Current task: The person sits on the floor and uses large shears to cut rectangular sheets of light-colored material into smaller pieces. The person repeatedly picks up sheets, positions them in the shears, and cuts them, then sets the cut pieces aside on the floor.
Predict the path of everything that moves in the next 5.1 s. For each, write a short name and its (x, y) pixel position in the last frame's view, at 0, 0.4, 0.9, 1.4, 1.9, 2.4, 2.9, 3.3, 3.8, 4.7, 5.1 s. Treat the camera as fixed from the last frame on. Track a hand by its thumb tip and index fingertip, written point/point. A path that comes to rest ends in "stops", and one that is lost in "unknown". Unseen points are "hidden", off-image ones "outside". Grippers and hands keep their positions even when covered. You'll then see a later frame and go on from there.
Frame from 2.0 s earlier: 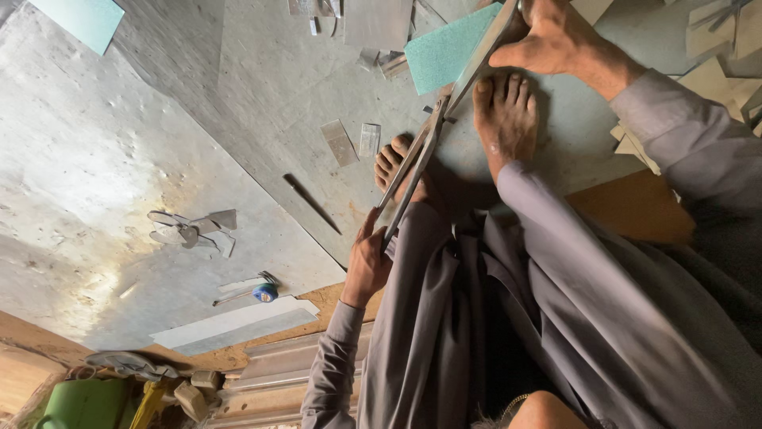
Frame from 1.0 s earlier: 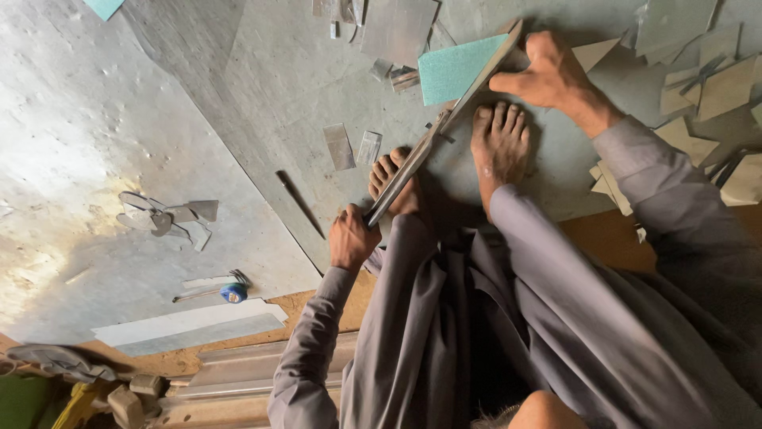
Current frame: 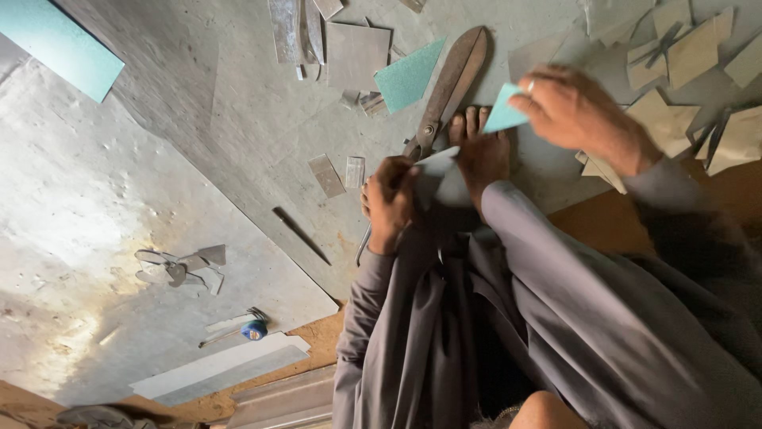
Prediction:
gray triangular metal template: (431, 173) (388, 191) (392, 180) (449, 126) (454, 120) (455, 117) (453, 120) (455, 127) (450, 126) (487, 88) (463, 133)
small teal sheet with gray back: (407, 76) (407, 76) (427, 127) (440, 118) (446, 115) (447, 114) (445, 115) (447, 122) (438, 119) (474, 83) (452, 129)
teal triangular piece: (505, 111) (508, 57) stops
left hand: (416, 167)/(413, 162) (382, 188)/(374, 178) (405, 192)/(374, 165) (451, 146)/(426, 110) (451, 139)/(431, 103) (456, 135)/(439, 102) (454, 136)/(437, 104) (453, 143)/(441, 110) (449, 147)/(445, 111) (423, 180)/(417, 154) (439, 166)/(439, 142)
right hand: (514, 101)/(531, 107) (451, 81)/(463, 44) (443, 106)/(440, 106) (472, 136)/(463, 101) (478, 130)/(472, 103) (479, 128)/(472, 103) (469, 135)/(461, 103) (475, 142)/(465, 112) (465, 138)/(464, 125) (486, 103)/(527, 95) (462, 151)/(495, 138)

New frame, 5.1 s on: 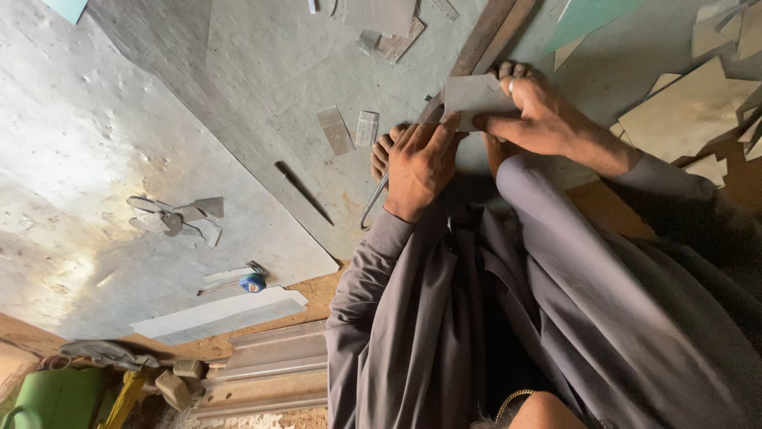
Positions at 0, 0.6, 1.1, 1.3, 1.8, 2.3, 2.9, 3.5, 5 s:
large metal shears: (445, 93) (445, 93) (445, 93) (445, 93) (439, 97) (442, 105) (443, 103) (439, 102) (437, 79)
gray triangular metal template: (483, 104) (489, 115) (484, 115) (485, 110) outside hidden hidden hidden (438, 131)
small teal sheet with gray back: (474, 98) (478, 108) (474, 108) (475, 104) outside (479, 36) (477, 37) (474, 33) (430, 6)
left hand: (453, 139)/(457, 111) (468, 140)/(461, 124) (466, 141)/(461, 125) (467, 143)/(462, 120) (372, 219)/(374, 202) (386, 221)/(392, 207) (383, 233)/(393, 210) (378, 210)/(370, 201) (425, 139)/(422, 132)
right hand: (479, 124)/(517, 113) (490, 132)/(500, 131) (488, 133)/(500, 128) (480, 129)/(497, 120) outside (501, 58)/(498, 40) (505, 59)/(507, 52) (497, 57)/(502, 55) (546, 80)/(544, 90)

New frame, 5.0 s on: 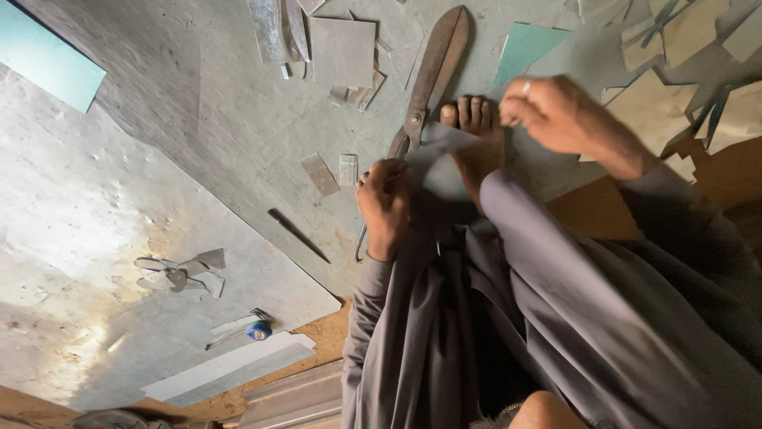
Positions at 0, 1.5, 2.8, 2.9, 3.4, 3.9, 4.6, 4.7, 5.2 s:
gray triangular metal template: (417, 164) (367, 182) (348, 191) (349, 192) (327, 207) (326, 210) (438, 118) (441, 118) (440, 108)
beige-gray triangular piece: (514, 101) (503, 67) hidden hidden hidden hidden (527, 71) stops
rectangular teal sheet with gray back: hidden hidden hidden hidden hidden outside (403, 118) stops
left hand: (405, 174)/(402, 168) (363, 184)/(354, 181) (361, 195)/(331, 185) (361, 197)/(330, 187) (339, 211)/(313, 203) (338, 214)/(307, 204) (436, 139)/(431, 116) (441, 143)/(432, 118) (441, 137)/(424, 111)
right hand: (507, 109)/(508, 117) (520, 72)/(501, 41) unknown

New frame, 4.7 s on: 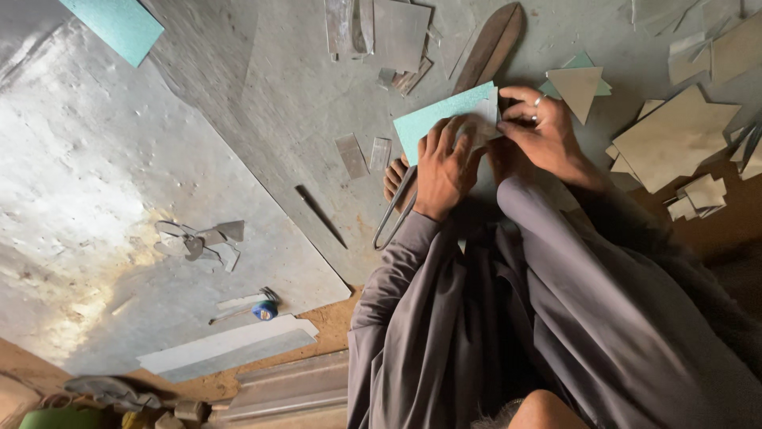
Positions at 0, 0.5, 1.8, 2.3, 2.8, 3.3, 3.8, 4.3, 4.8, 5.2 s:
large metal shears: (467, 81) (467, 81) (467, 81) (467, 81) (436, 135) (449, 128) (449, 128) (445, 126) (444, 127) (447, 121)
gray triangular metal template: (479, 125) (479, 115) (484, 117) (515, 92) hidden hidden hidden hidden hidden hidden
rectangular teal sheet with gray back: (443, 119) (450, 116) (454, 118) (476, 95) (514, 9) (451, 63) (452, 66) (448, 67) (451, 63) (454, 63)
left hand: (474, 150)/(471, 123) (475, 144)/(463, 116) (476, 147)/(471, 121) (438, 193)/(431, 163) (383, 252)/(383, 244) (395, 237)/(399, 223) (391, 254)/(403, 229) (394, 231)/(387, 214) (394, 217)/(379, 219) (399, 217)/(382, 219)
right hand: (503, 123)/(503, 92) (497, 135)/(496, 101) (486, 134)/(497, 119) (502, 110)/(506, 91) outside/(583, 25) (507, 77)/(517, 26) (506, 77)/(518, 28) (503, 79)/(515, 53) (502, 79)/(513, 38) (505, 78)/(510, 39)

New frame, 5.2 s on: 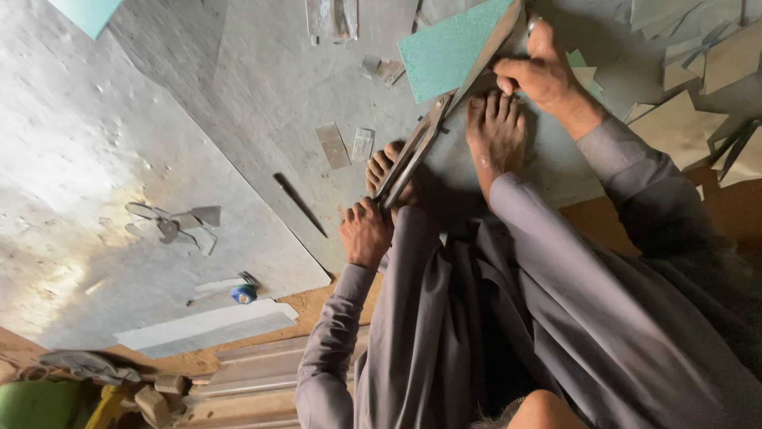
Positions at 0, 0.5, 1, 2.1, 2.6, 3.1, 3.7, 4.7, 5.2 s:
large metal shears: (441, 112) (439, 119) (436, 122) (455, 96) stops
gray triangular metal template: hidden hidden hidden (453, 157) (420, 174) (426, 187) (461, 111) (467, 112) (464, 116)
rectangular teal sheet with gray back: (450, 51) (443, 64) (436, 69) (432, 52) (432, 52) (425, 66) (430, 106) stops
teal triangular piece: hidden hidden hidden (493, 154) (518, 117) (548, 73) stops
left hand: (389, 210)/(371, 212) (390, 212)/(377, 212) (386, 208)/(374, 206) (452, 150)/(435, 133) (410, 185)/(405, 154) (418, 172)/(415, 173) (450, 113)/(428, 117) (468, 130)/(457, 102) (467, 142)/(462, 112)
right hand: (502, 69)/(508, 27) (493, 80)/(494, 45) (488, 83)/(486, 59) (475, 169)/(486, 158) (512, 59)/(535, 27) (442, 80)/(446, 80) (494, 133)/(486, 93) (502, 126)/(488, 103) (484, 134)/(484, 107)

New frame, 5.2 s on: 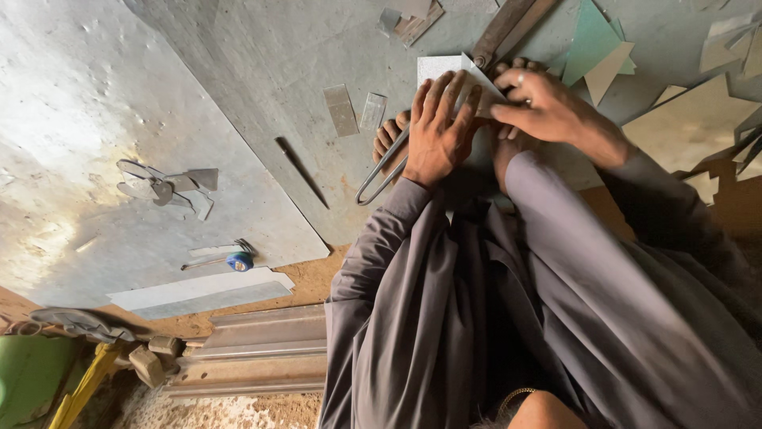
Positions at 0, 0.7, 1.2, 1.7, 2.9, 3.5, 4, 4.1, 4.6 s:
large metal shears: (482, 60) (482, 60) (459, 83) (465, 83) (461, 83) (454, 90) (462, 76) (466, 73) (466, 69)
gray triangular metal template: (479, 91) (475, 100) outside hidden hidden hidden hidden (534, 80) (455, 120)
rectangular teal sheet with gray back: (450, 74) (442, 87) outside outside outside outside outside stops
gray triangular piece: hidden hidden hidden hidden hidden hidden hidden (538, 75) (554, 83)
left hand: (480, 120)/(477, 85) (474, 130)/(461, 91) (378, 213)/(380, 196) (381, 219)/(386, 194) (387, 208)/(370, 176) (381, 187)/(367, 184) (379, 190)/(364, 182) (386, 191)/(371, 177) (445, 121)/(441, 113)
right hand: (498, 112)/(500, 81) (474, 120)/(489, 106) outside (527, 43)/(534, 36) (520, 57)/(531, 53) (511, 44)/(527, 55) (532, 64)/(544, 74) (535, 88)/(526, 84) (542, 105)/(549, 99)

